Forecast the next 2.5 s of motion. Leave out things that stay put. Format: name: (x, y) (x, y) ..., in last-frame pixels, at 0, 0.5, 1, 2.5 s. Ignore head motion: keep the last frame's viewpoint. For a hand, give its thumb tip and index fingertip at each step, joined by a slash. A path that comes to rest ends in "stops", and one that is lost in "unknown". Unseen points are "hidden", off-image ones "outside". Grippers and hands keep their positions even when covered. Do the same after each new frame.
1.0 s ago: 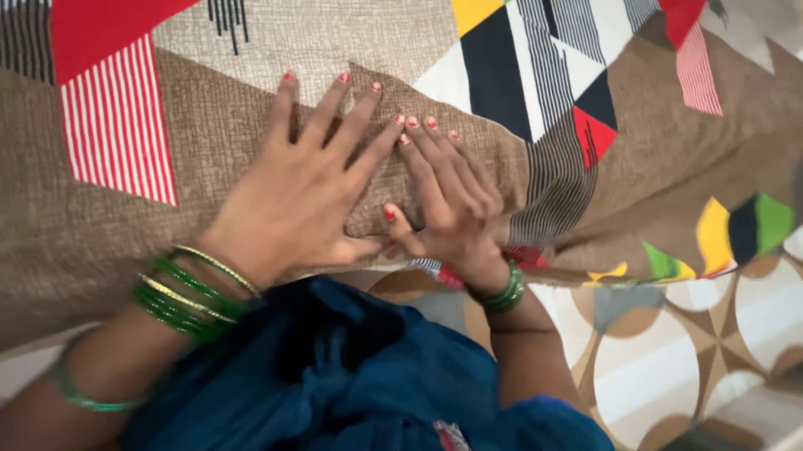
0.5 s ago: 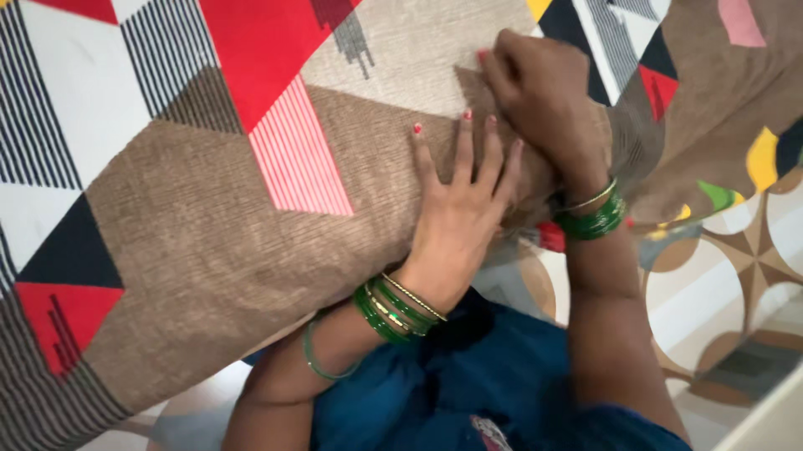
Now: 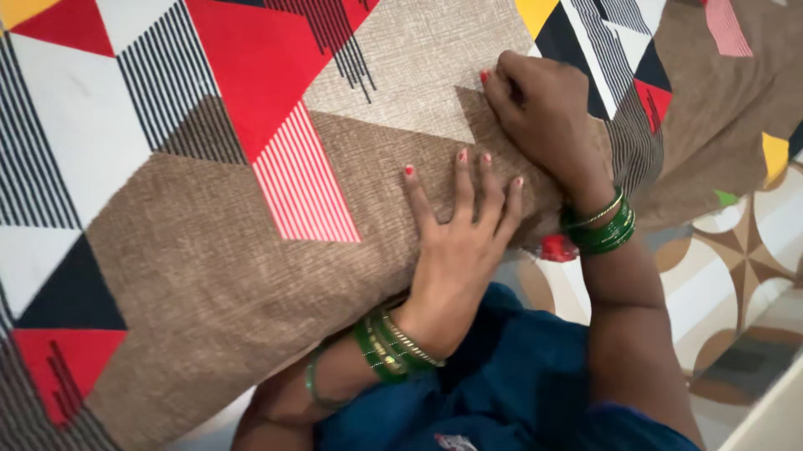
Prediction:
brown geometric-patterned bedsheet: (502, 129) (484, 102) (423, 133) (432, 162)
left hand: (493, 234)/(519, 174) (479, 225)/(481, 145) (514, 209)/(498, 115) (535, 208)/(543, 115)
right hand: (487, 74)/(510, 89) (500, 109)/(508, 89) (511, 170)/(515, 112) (557, 106)/(554, 105)

